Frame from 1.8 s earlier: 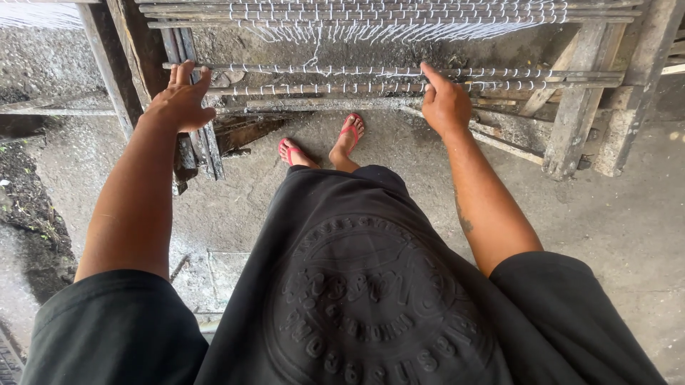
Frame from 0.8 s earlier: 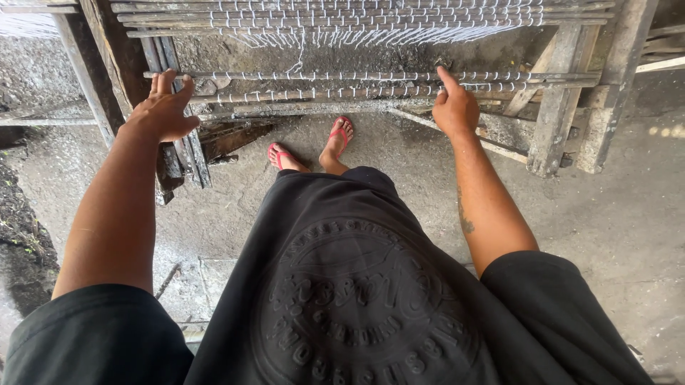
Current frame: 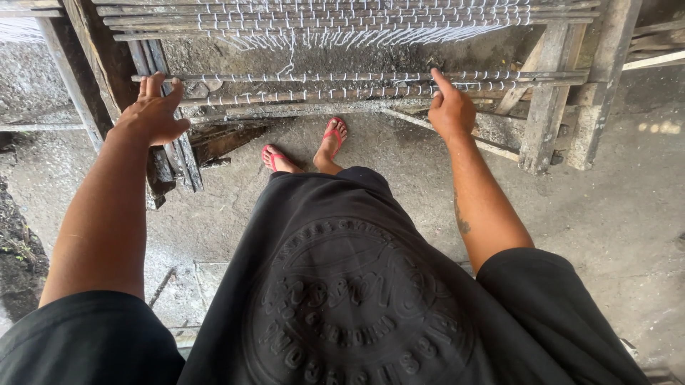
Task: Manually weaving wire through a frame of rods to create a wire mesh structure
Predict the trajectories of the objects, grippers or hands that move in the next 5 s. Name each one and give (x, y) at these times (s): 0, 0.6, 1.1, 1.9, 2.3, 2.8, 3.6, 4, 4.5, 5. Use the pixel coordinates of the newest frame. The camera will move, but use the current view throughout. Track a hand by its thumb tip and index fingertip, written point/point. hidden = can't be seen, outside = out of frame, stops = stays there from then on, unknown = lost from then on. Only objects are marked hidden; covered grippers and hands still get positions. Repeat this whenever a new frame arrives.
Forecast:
thin wooden rod with white loops: (360, 77) (358, 77) (357, 76) (358, 75) (357, 75) (352, 76) (360, 81) (373, 102) stops
thin wooden rod with white loops: hidden hidden hidden hidden hidden hidden hidden hidden (333, 26) (342, 62)
left hand: (186, 126)/(183, 80) (185, 122)/(181, 81) (186, 121)/(180, 77) (188, 125)/(179, 77) (188, 122)/(180, 77) (188, 122)/(181, 78) (181, 121)/(176, 86) (177, 123)/(173, 92) (146, 77)/(147, 28) (148, 102)/(156, 65)
right hand: (441, 94)/(441, 66) (462, 90)/(472, 62) (470, 95)/(475, 65) (479, 92)/(490, 62) (492, 93)/(502, 64) (502, 96)/(505, 65) (515, 105)/(516, 74) (493, 99)/(494, 74) (357, 57)/(358, 14) (358, 91)/(358, 56)

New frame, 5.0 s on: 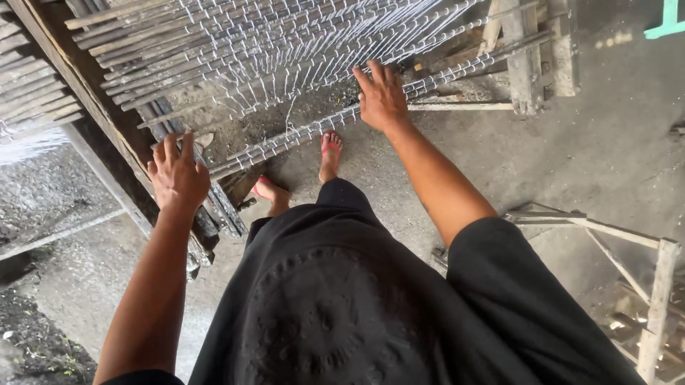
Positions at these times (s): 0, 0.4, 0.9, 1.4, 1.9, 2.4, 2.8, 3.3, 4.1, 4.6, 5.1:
thin wooden rod with white loops: (348, 75) (336, 88) (325, 94) (324, 98) (329, 99) (329, 98) (330, 100) (333, 98) (333, 98) (335, 99) (340, 96)
left hand: (194, 167)/(192, 133) (205, 170)/(197, 137) (202, 178)/(195, 141) (207, 179)/(198, 142) (207, 182)/(198, 142) (206, 181)/(197, 142) (207, 181)/(198, 143) (206, 181)/(197, 143) (207, 182)/(197, 143) (208, 181)/(198, 144) (213, 182)/(199, 144)
right hand: (364, 96)/(355, 66) (351, 102)/(346, 77) (244, 146)/(232, 116) (253, 139)/(237, 116) (267, 132)/(255, 108) (257, 137)/(240, 116) (267, 136)/(253, 112) (287, 122)/(286, 99) (270, 133)/(255, 111) (300, 121)/(300, 99) (307, 121)/(299, 96)

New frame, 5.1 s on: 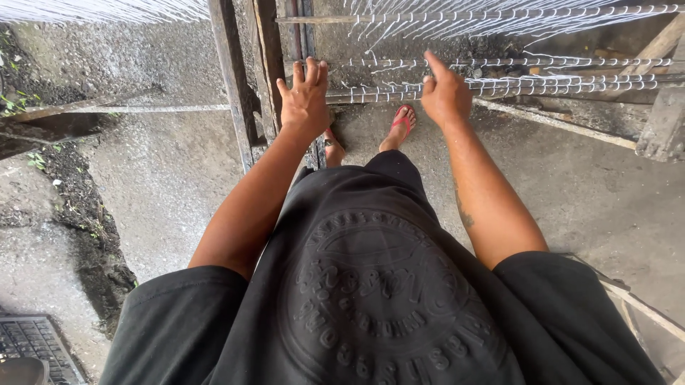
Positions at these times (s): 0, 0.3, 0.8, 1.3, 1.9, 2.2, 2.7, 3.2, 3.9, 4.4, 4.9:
thin wooden rod with white loops: (492, 62) (491, 63) (493, 62) (493, 62) (503, 61) (504, 63) stops
left hand: (321, 106)/(324, 62) (318, 108)/(323, 62) (319, 111)/(323, 61) (316, 105)/(322, 62) (318, 106)/(323, 62) (316, 106)/(324, 62) (318, 106)/(324, 62) (325, 109)/(326, 61) (327, 111)/(328, 67) (330, 112)/(331, 67) (336, 113)/(333, 66)
right hand: (431, 79)/(435, 50) (442, 81)/(449, 52) (457, 79)/(464, 50) (489, 77)/(502, 52) (468, 77)/(466, 52) (481, 77)/(484, 51) (512, 73)/(524, 50) (497, 75)/(493, 53) (532, 74)/(542, 54) (518, 80)/(519, 55) (534, 79)/(544, 56)

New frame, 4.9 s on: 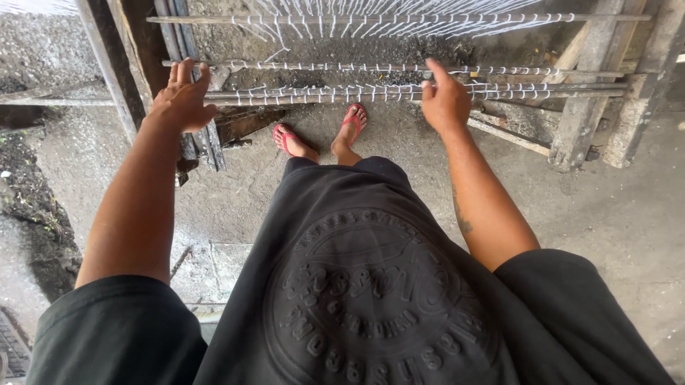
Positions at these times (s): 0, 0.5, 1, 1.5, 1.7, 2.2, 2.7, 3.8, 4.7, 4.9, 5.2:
thin wooden rod with white loops: (394, 68) (392, 69) (391, 68) (389, 68) (387, 68) (387, 67) (381, 68) stops
right hand: (433, 81)/(442, 57) (455, 80)/(465, 55) (468, 80)/(479, 57) (477, 83)/(489, 61) (473, 81)/(480, 55) (482, 78)/(489, 53) (502, 85)/(514, 62) (524, 84)/(535, 57) (525, 85)/(533, 59) (520, 89)/(522, 63) (521, 88)/(524, 62)

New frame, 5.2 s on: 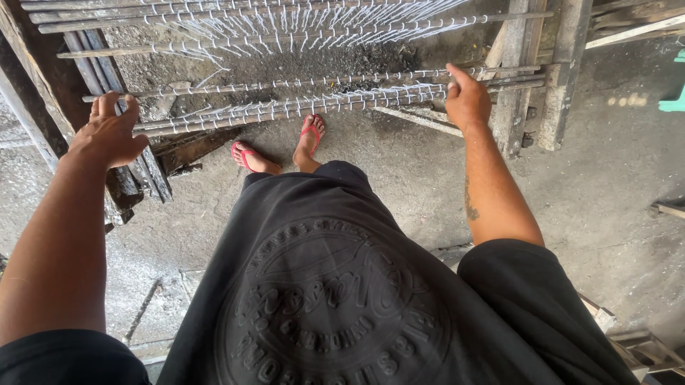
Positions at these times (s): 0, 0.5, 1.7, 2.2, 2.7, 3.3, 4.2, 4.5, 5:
thin wooden rod with white loops: (315, 81) (315, 81) (310, 82) (321, 83) (348, 97) (357, 97) (341, 93) stops
thin wooden rod with white loops: (311, 34) (311, 34) (311, 34) (311, 34) (311, 34) (311, 34) (319, 43) (320, 61) (315, 71)
left hand: (144, 139)/(137, 97) (142, 138)/(136, 98) (141, 139)/(136, 99) (144, 138)/(138, 102) (136, 141)/(128, 109) (126, 106)/(111, 75) (121, 74)/(120, 51) (124, 99)/(126, 67) (139, 118)/(133, 84)
right hand: (455, 87)/(453, 62) (446, 87)/(441, 62) (484, 82)/(485, 56) (476, 97)/(472, 71) (443, 83)/(440, 64) (225, 93)/(225, 85) (280, 67)/(275, 26) (276, 86)/(281, 56) (238, 93)/(228, 68)

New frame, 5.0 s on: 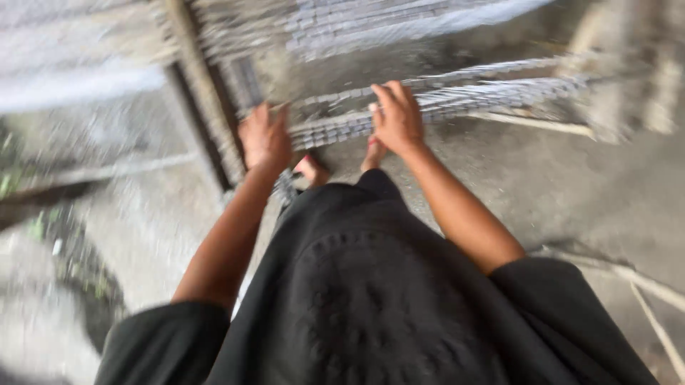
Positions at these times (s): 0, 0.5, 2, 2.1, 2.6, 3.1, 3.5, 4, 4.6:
left hand: (285, 138)/(284, 109) (298, 139)/(305, 101) (289, 143)/(306, 110) (289, 144)/(305, 110) (289, 147)/(305, 113) (290, 148)/(303, 113) (289, 147)/(299, 114) (287, 152)/(289, 117) (287, 153)/(289, 117)
right hand: (375, 108)/(371, 87) (325, 124)/(319, 95) (335, 125)/(328, 99) (336, 123)/(330, 98) (327, 128)/(313, 106) (346, 121)/(345, 97) (358, 120)/(354, 97) (348, 123)/(337, 102) (383, 113)/(384, 91)

